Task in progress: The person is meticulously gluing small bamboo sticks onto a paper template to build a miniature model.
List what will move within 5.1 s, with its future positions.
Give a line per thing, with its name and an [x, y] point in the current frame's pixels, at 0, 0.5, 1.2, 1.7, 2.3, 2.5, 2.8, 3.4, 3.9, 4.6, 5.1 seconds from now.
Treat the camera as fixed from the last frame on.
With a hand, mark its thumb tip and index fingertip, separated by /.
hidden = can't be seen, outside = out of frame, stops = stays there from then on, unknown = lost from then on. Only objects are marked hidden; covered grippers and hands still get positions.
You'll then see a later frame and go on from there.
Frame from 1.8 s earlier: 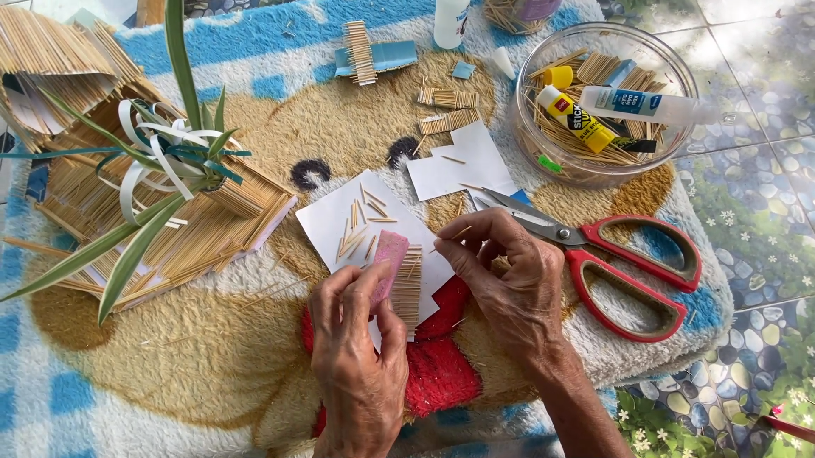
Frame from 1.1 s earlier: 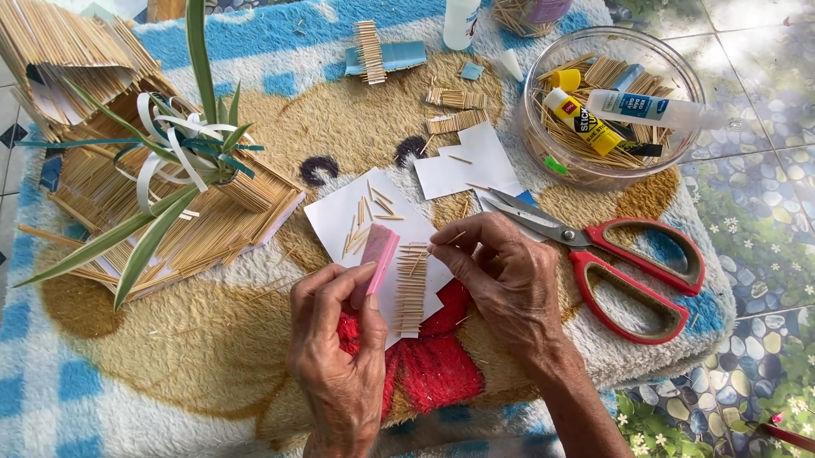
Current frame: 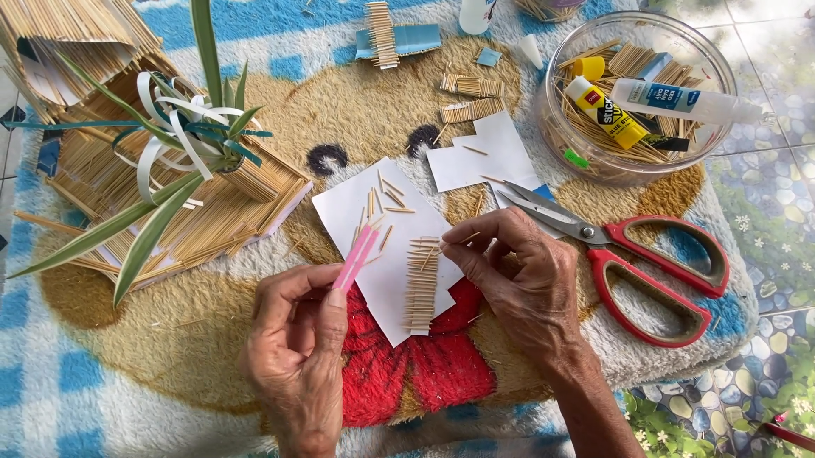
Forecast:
pink rectangular block: [355, 260] [344, 239] stops
thin bamboo toothpick: [463, 239] [469, 232] [457, 244] [454, 252] [459, 247] [458, 246] [452, 250] [462, 245] [449, 261] [467, 256] [497, 214]
left hand: [336, 293]/[333, 276] [408, 279]/[402, 257] [402, 282]/[410, 245] [397, 285]/[414, 252] [392, 295]/[412, 255] [391, 295]/[412, 255] [392, 297]/[412, 255] [389, 297]/[410, 254] [404, 282]/[408, 254] [397, 284]/[408, 252] [380, 291]/[408, 246]
right hand: [449, 246]/[453, 243] [457, 237]/[459, 234] [440, 250]/[437, 242] [432, 256]/[431, 251] [437, 252]/[435, 247] [438, 253]/[436, 247] [435, 255]/[429, 248] [454, 241]/[449, 242] [438, 272]/[438, 268] [448, 267]/[454, 268] [488, 216]/[477, 206]

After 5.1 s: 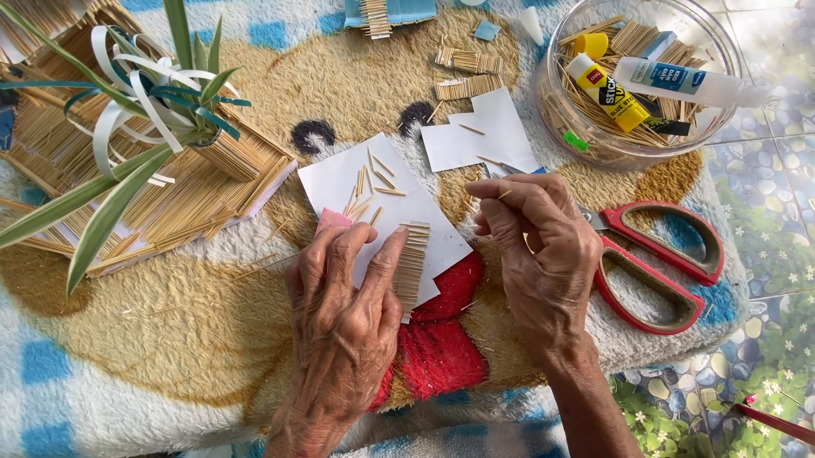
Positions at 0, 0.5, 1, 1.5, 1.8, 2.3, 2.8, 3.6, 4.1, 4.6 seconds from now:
pink rectangular block: [332, 221] [330, 223] [333, 224] [332, 222] [333, 222] [333, 221] [333, 222] [334, 221] [315, 255] [315, 255]
thin bamboo toothpick: [495, 198] [443, 232] [441, 233] [441, 232] [443, 232] [444, 231] [441, 232] [444, 232] [469, 217] [482, 221]
left hand: [371, 278]/[400, 231] [367, 277]/[395, 250] [371, 280]/[401, 252] [368, 279]/[399, 248] [370, 281]/[400, 251] [368, 282]/[401, 252] [372, 281]/[405, 247] [368, 277]/[400, 249] [432, 372]/[441, 332] unknown
right hand: [486, 200]/[475, 189] [426, 236]/[429, 227] [426, 237]/[427, 229] [428, 235]/[429, 228] [427, 234]/[429, 229] [428, 235]/[429, 227] [427, 234]/[429, 228] [428, 234]/[431, 228] [450, 222]/[457, 213] [473, 215]/[486, 206]

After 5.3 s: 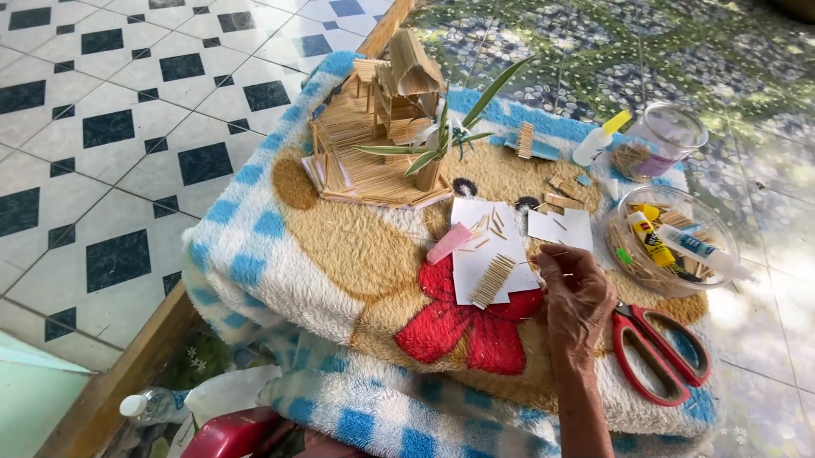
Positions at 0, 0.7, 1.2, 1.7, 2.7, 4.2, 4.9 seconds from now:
pink rectangular block: [447, 243] [447, 243] [430, 264] [436, 258] [476, 281] [476, 283] [465, 278]
left hand: [537, 195]/[546, 182] [637, 434]/[666, 422] [420, 272]/[418, 265] [421, 275]/[423, 262] [467, 293]/[481, 271] [469, 294]/[482, 277] [464, 295]/[468, 265]
right hand: [541, 249]/[545, 246] [516, 264]/[517, 260] [516, 265]/[519, 262] [521, 266]/[523, 263] [526, 267]/[530, 264] [503, 269]/[509, 269] [502, 271]/[504, 267]

